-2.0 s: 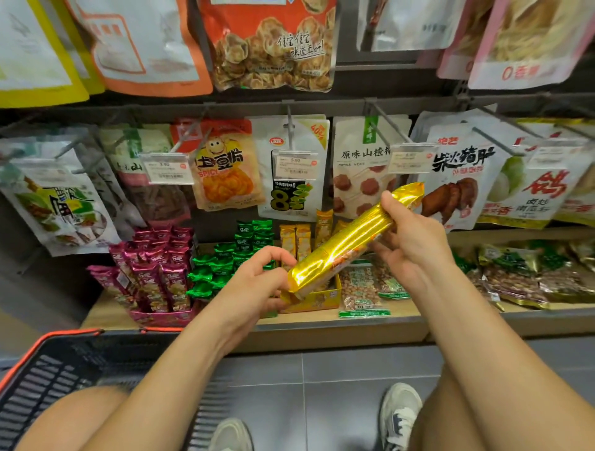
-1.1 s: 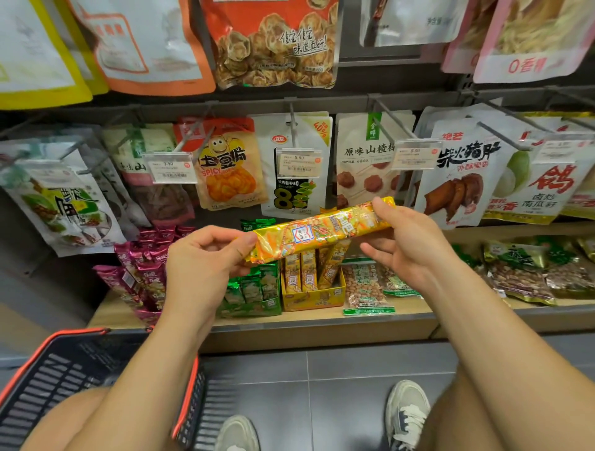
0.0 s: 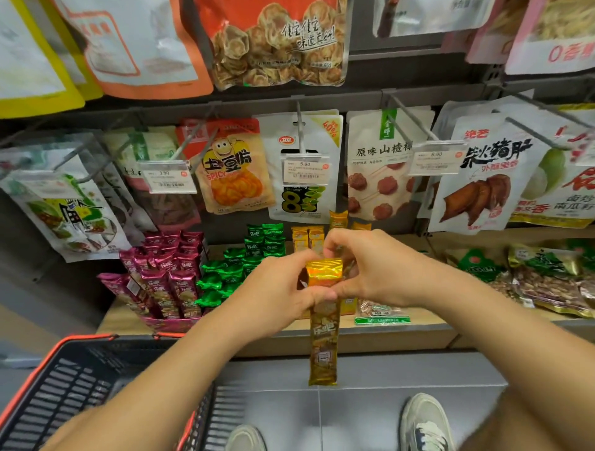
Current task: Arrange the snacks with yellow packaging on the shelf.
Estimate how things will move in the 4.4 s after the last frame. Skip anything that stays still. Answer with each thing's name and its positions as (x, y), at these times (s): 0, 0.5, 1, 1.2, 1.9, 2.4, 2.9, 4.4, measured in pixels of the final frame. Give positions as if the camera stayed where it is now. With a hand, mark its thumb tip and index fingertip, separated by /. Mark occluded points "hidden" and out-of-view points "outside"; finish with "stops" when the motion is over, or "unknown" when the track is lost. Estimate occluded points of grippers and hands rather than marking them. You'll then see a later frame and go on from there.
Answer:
long yellow snack pack: (324, 321) (305, 257) (297, 260) (297, 258) (295, 260) (296, 256) (337, 256) (330, 287)
bunch of yellow snack packs: (327, 232) (327, 232) (323, 236) (321, 236) (319, 243) (317, 240) (384, 254) hidden
left hand: (341, 292)/(340, 266) (297, 250)/(307, 229) (287, 258)/(299, 238) (291, 258)/(301, 236) (294, 245)/(294, 227) (290, 238)/(291, 222) (337, 238)/(340, 222) (284, 239)/(288, 240)
right hand: (320, 297)/(322, 263) (331, 256)/(325, 252) (320, 263)/(327, 254) (308, 268)/(323, 260) (308, 274)/(323, 265) (313, 267)/(324, 243) (363, 269)/(372, 258) (295, 276)/(286, 252)

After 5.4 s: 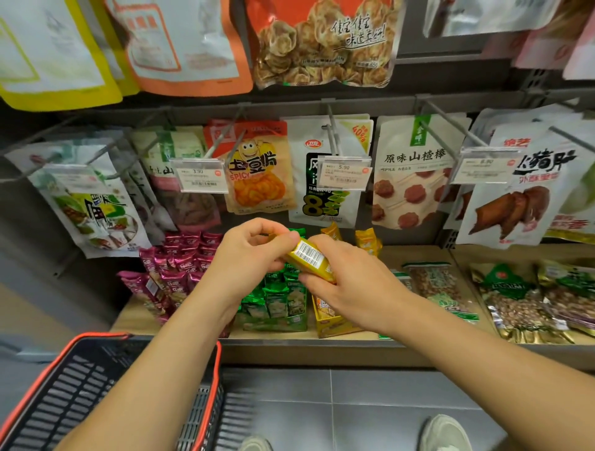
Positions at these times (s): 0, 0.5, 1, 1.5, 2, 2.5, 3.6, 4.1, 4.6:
long yellow snack pack: (324, 270) (324, 276) (316, 270) (330, 297) (365, 251) (345, 279) (342, 292) (366, 304) (367, 296)
left hand: (297, 236)/(296, 236) (267, 215)/(268, 220) (320, 243)/(313, 245) (358, 284)/(345, 284) (353, 299)/(342, 305) (321, 269)/(324, 261) (301, 265)/(308, 261) (312, 290)/(318, 284) (297, 255)/(302, 258)
right hand: (295, 274)/(300, 250) (309, 280)/(309, 275) (318, 267)/(308, 277) (334, 232)/(332, 242) (389, 206)/(385, 214) (327, 303)/(313, 256) (312, 276)/(334, 295) (323, 296)/(344, 307) (323, 281)/(316, 274)

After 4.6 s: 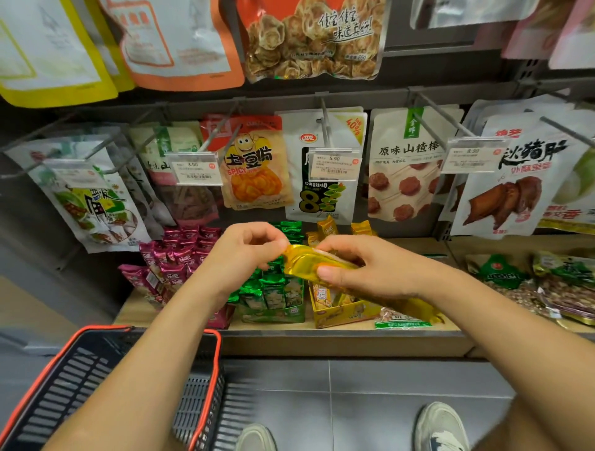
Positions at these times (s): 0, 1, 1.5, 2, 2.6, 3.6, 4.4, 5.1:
long yellow snack pack: (358, 284) (392, 287) (397, 291) (391, 292) (370, 286) (425, 268) (407, 257) (361, 261)
long yellow snack pack: (317, 249) (317, 249) (317, 249) (317, 249) (317, 249) (317, 249) (339, 269) (323, 266)
left hand: (290, 245)/(294, 247) (305, 250)/(309, 249) (318, 264)/(335, 248) (312, 265)/(318, 257) (323, 280)/(320, 272) (354, 324)/(347, 310) (327, 257)/(333, 250) (317, 237)/(316, 230)
right hand: (316, 270)/(309, 263) (337, 251)/(337, 274) (339, 269)/(322, 271) (336, 286)/(322, 269) (343, 303)/(335, 275) (431, 215)/(419, 216) (388, 239)/(385, 229) (351, 248)/(355, 225)

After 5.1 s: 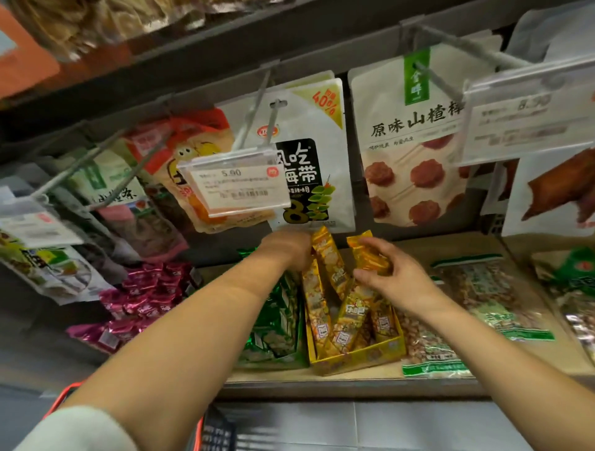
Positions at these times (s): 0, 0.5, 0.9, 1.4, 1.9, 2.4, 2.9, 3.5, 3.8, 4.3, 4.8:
long yellow snack pack: (351, 312) (349, 312) (333, 322) (319, 302) stops
long yellow snack pack: (316, 302) (320, 308) (313, 281) (278, 342) (256, 392) outside outside outside (278, 405) (329, 365) (310, 349)
bunch of yellow snack packs: (377, 298) (376, 312) (362, 312) (363, 289) (339, 389) stops
yellow cardboard display box: (356, 352) (356, 352) (356, 352) (353, 356) (343, 369) stops
left hand: (311, 257)/(312, 245) (313, 270)/(309, 261) (298, 292)/(312, 259) (242, 333)/(259, 297) (257, 310)/(239, 301) (117, 299)/(131, 305) (169, 279)/(169, 258) (289, 398)/(293, 352) (324, 447)/(314, 401) outside/(260, 410) (233, 347)/(253, 372)
right hand: (353, 272)/(356, 238) (342, 278)/(362, 238) (322, 299)/(357, 232) (341, 320)/(374, 285) (324, 308)/(319, 280) (156, 411)/(194, 381) (206, 406)/(219, 422) (191, 359)/(213, 319) (290, 299)/(305, 270) (396, 258)/(386, 267) (406, 274)/(393, 275)

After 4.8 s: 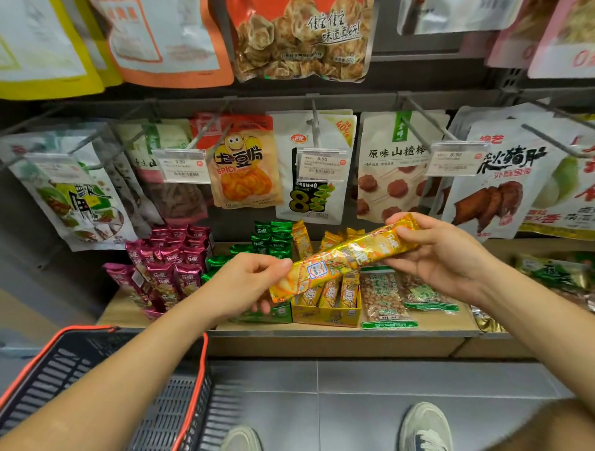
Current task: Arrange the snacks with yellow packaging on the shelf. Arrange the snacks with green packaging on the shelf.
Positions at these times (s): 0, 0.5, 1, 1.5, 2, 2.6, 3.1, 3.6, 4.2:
long yellow snack pack: (342, 259) (338, 268) (342, 266) (336, 260) (337, 268) (315, 284) (303, 251) (303, 251) hidden
yellow cardboard display box: (326, 312) (326, 312) (326, 312) (326, 312) (326, 312) (330, 303) (310, 308) stops
long green snack pack: hidden hidden hidden hidden hidden hidden hidden (275, 283) (291, 304)
left hand: (292, 260)/(298, 279) (304, 298)/(302, 275) (326, 290)/(316, 274) (338, 245)/(344, 228) (333, 255)/(339, 244) (314, 254)/(321, 208) (237, 254)/(248, 250) (250, 280)/(262, 257) (262, 258)/(276, 258)
right hand: (391, 230)/(387, 226) (382, 238)/(367, 234) (347, 255)/(355, 218) (341, 254)/(344, 221) (371, 299)/(363, 294) (347, 314)/(348, 293) (300, 282)/(293, 273) (276, 274)/(277, 264) (292, 240)/(294, 239)

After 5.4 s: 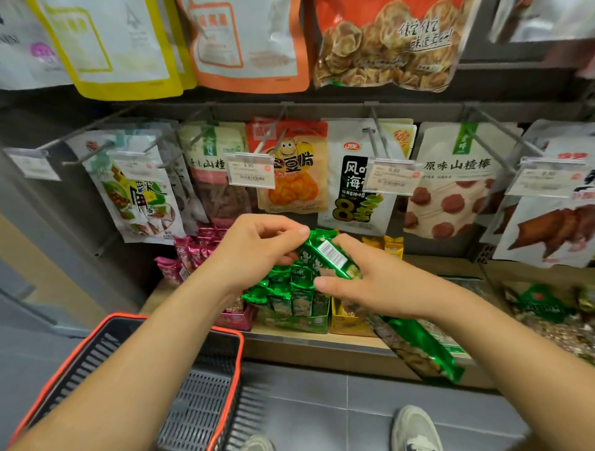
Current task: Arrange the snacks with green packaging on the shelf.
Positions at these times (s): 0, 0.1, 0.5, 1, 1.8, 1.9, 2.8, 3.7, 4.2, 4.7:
long green snack pack: (377, 305) (363, 299) (358, 287) (338, 281) (336, 257) (331, 258) (304, 305) (300, 280) (300, 274) (350, 277)
left hand: (306, 229)/(316, 235) (292, 220)/(301, 228) (296, 235)/(295, 232) (304, 236)/(298, 225) (345, 317)/(343, 293) (341, 324)/(342, 299) (241, 276)/(251, 234) (234, 236)/(243, 226) (238, 232)/(237, 238) (281, 295)/(277, 295)
right hand: (311, 279)/(319, 256) (316, 281)/(316, 251) (318, 282)/(308, 257) (300, 279)/(295, 244) (341, 217)/(324, 228) (337, 218)/(321, 226) (346, 355)/(339, 319) (348, 311)/(340, 273) (348, 314)/(349, 275) (397, 271)/(380, 248)

